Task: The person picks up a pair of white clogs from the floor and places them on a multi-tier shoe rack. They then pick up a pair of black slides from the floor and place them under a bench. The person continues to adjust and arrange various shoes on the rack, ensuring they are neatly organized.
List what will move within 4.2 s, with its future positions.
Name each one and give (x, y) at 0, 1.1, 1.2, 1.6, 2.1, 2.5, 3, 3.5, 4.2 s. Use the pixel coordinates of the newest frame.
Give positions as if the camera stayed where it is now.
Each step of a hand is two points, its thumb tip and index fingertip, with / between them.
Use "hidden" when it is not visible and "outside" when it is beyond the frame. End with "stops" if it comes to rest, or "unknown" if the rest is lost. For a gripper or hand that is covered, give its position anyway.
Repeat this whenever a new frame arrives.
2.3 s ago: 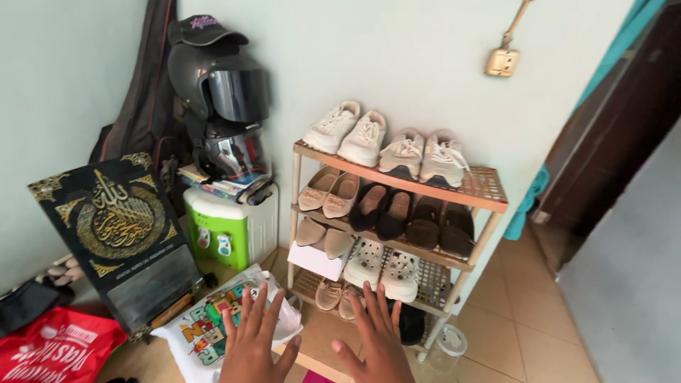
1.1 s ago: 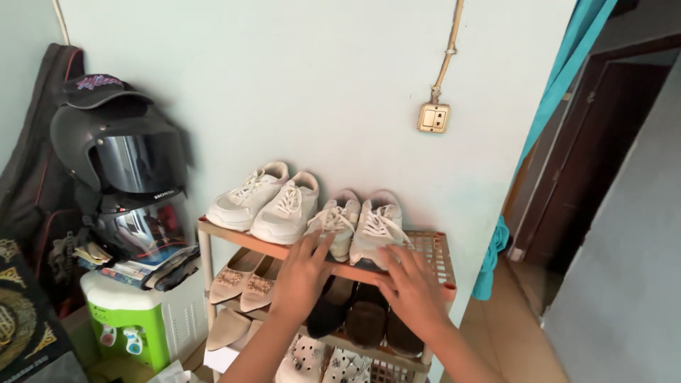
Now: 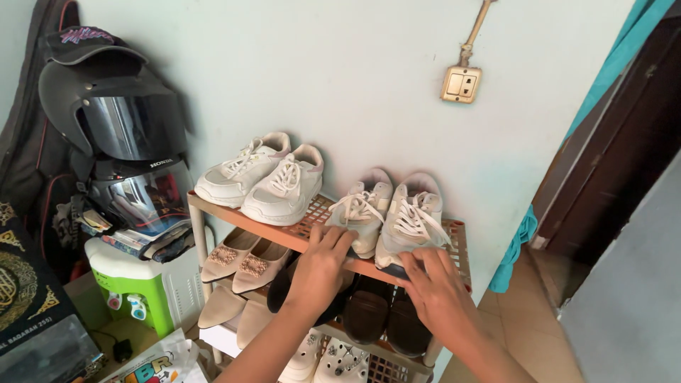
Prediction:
grey sneaker with dark toe tip: (360, 216) (346, 212) stops
grey sneaker with dark toe tip: (413, 224) (398, 226) stops
white sneaker: (243, 170) (243, 170) (236, 171) (247, 175) (265, 183) (263, 182) (261, 180) (258, 180) (250, 179)
white sneaker: (284, 186) (284, 186) (284, 186) (287, 188) (300, 198) (298, 197) (299, 194) (299, 194) (292, 194)
left hand: (337, 257)/(354, 234) (221, 223)/(233, 186) (200, 210)/(231, 185) (217, 209)/(236, 193) (237, 222)/(255, 203) (239, 222)/(254, 202) (242, 222)/(254, 197) (244, 220)/(255, 194) (241, 239)/(245, 199)
right hand: (405, 280)/(401, 261) (279, 262)/(286, 228) (262, 247)/(268, 211) (269, 230)/(277, 206) (290, 242)/(289, 217) (290, 242)/(290, 214) (291, 239)/(293, 211) (293, 239)/(294, 213) (286, 260)/(285, 220)

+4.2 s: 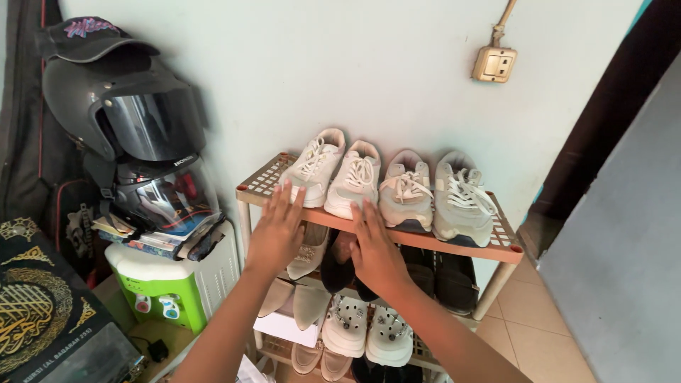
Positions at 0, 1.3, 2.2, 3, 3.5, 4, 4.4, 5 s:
white clog with charms: (345, 326) (345, 326) (345, 326) (345, 326) (346, 318) (365, 329) stops
white clog with charms: (389, 335) (389, 335) (389, 335) (389, 335) (390, 332) (410, 343) stops
left hand: (302, 227)/(303, 188) (395, 253)/(412, 212) (383, 268)/(398, 224) (348, 343)/(327, 349) (349, 324)/(334, 325) (370, 335)/(351, 338) (372, 334)/(352, 337) (369, 330)/(355, 329)
right hand: (357, 242)/(354, 205) (457, 238)/(456, 220) (461, 275)/(459, 229) (400, 355)/(395, 361) (392, 340)/(392, 342) (413, 351)/(413, 348) (416, 348)/(416, 347) (415, 345)/(414, 346)

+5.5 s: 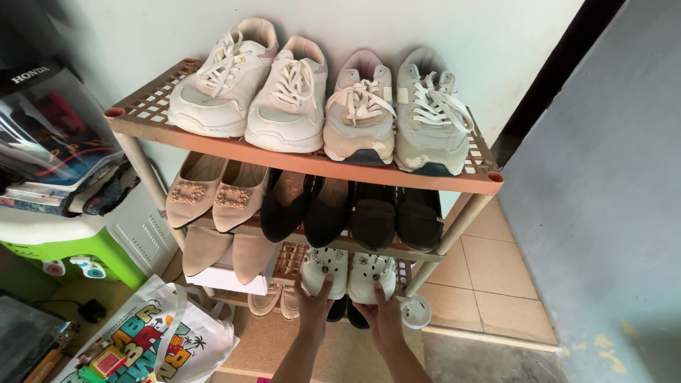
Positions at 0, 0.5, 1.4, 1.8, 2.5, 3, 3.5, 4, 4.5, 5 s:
plain beige pointed shoe: (204, 250) (204, 250) (204, 250) (204, 250) (204, 250) (200, 240) (206, 239) stops
plain beige pointed shoe: (251, 256) (251, 256) (251, 256) (251, 256) (251, 256) (247, 246) stops
left hand: (330, 276)/(302, 271) (328, 281)/(298, 275) (317, 296)/(304, 280) (199, 296)/(186, 294) (192, 277)/(200, 264) (196, 253)/(207, 264) (207, 255)/(216, 262) (204, 253)/(211, 261) (207, 252)/(212, 260) (193, 261)/(201, 269)
right hand: (377, 283)/(378, 278) (373, 293)/(381, 294) (366, 302)/(374, 298) (301, 300)/(298, 299) (265, 280)/(273, 264) (253, 264)/(246, 274) (245, 267)/(242, 280) (247, 263)/(243, 265) (248, 258)/(241, 267) (249, 278)/(246, 290)

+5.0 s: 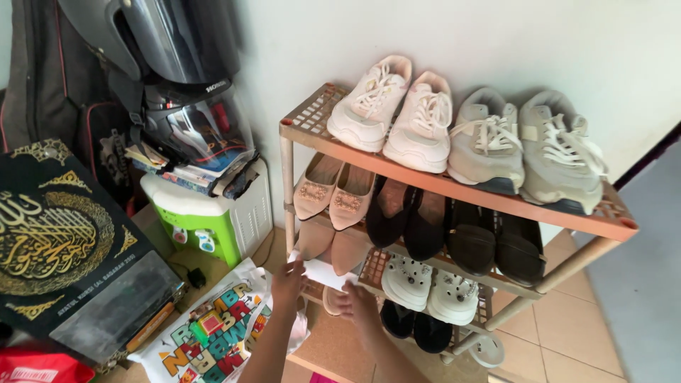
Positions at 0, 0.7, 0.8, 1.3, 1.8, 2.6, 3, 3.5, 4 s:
left hand: (300, 256)/(302, 264) (340, 289)/(317, 246) (348, 294)/(323, 248) (416, 328)/(397, 277) outside/(463, 349) outside outside outside/(430, 337) (428, 320)/(416, 265)
right hand: (345, 282)/(338, 292) (382, 301)/(407, 258) (393, 309)/(420, 264) (454, 353)/(478, 299) outside/(536, 382) outside outside (461, 375)/(486, 338) (451, 322)/(464, 285)

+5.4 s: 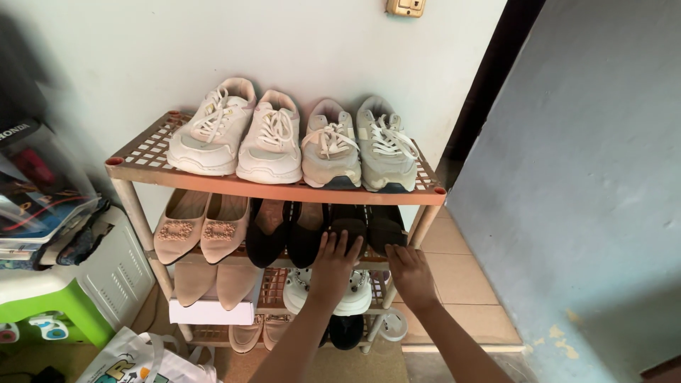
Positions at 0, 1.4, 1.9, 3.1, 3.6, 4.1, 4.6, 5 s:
left hand: (357, 259)/(361, 238) (344, 253)/(357, 223) (356, 249)/(352, 224) (345, 250)/(352, 225) (343, 261)/(352, 230) (343, 258)/(353, 242) (339, 270)/(342, 252) (346, 248)/(349, 254)
right hand: (393, 256)/(387, 247) (387, 257)/(379, 242) (386, 253)/(380, 241) (384, 254)/(379, 242) (384, 256)/(377, 239) (390, 260)/(380, 246) (404, 261)/(392, 272) (386, 244)/(376, 254)

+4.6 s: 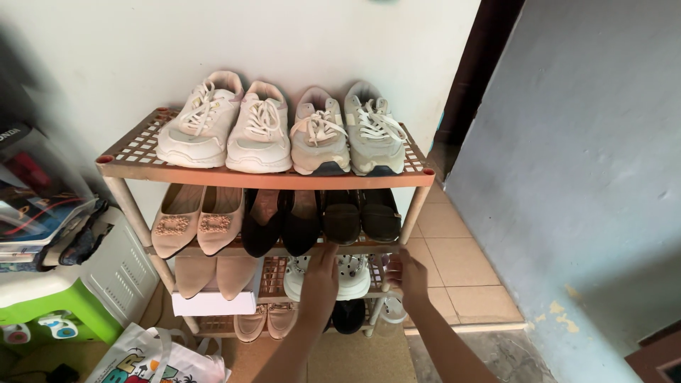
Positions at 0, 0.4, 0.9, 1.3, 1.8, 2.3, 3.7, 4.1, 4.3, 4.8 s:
pink flat with jeweled buckle: (177, 221) (177, 221) (177, 221) (177, 221) (177, 221) (177, 221) (177, 221) (171, 215) (171, 212) (168, 210)
left hand: (335, 261)/(337, 243) (342, 239)/(346, 244) (346, 239)/(347, 245) (265, 259)/(278, 258) (267, 240)/(275, 253) (270, 246)/(278, 254) (238, 250)/(233, 254) (173, 238)/(170, 252) (174, 235)/(168, 248) (176, 230)/(166, 244)
right hand: (399, 248)/(388, 259) (382, 232)/(372, 243) (383, 233)/(374, 246) (319, 248)/(309, 267) (302, 243)/(300, 254) (307, 241)/(303, 256) (285, 257)/(287, 271) (228, 234)/(225, 255) (216, 235)/(222, 243) (213, 230)/(218, 242)

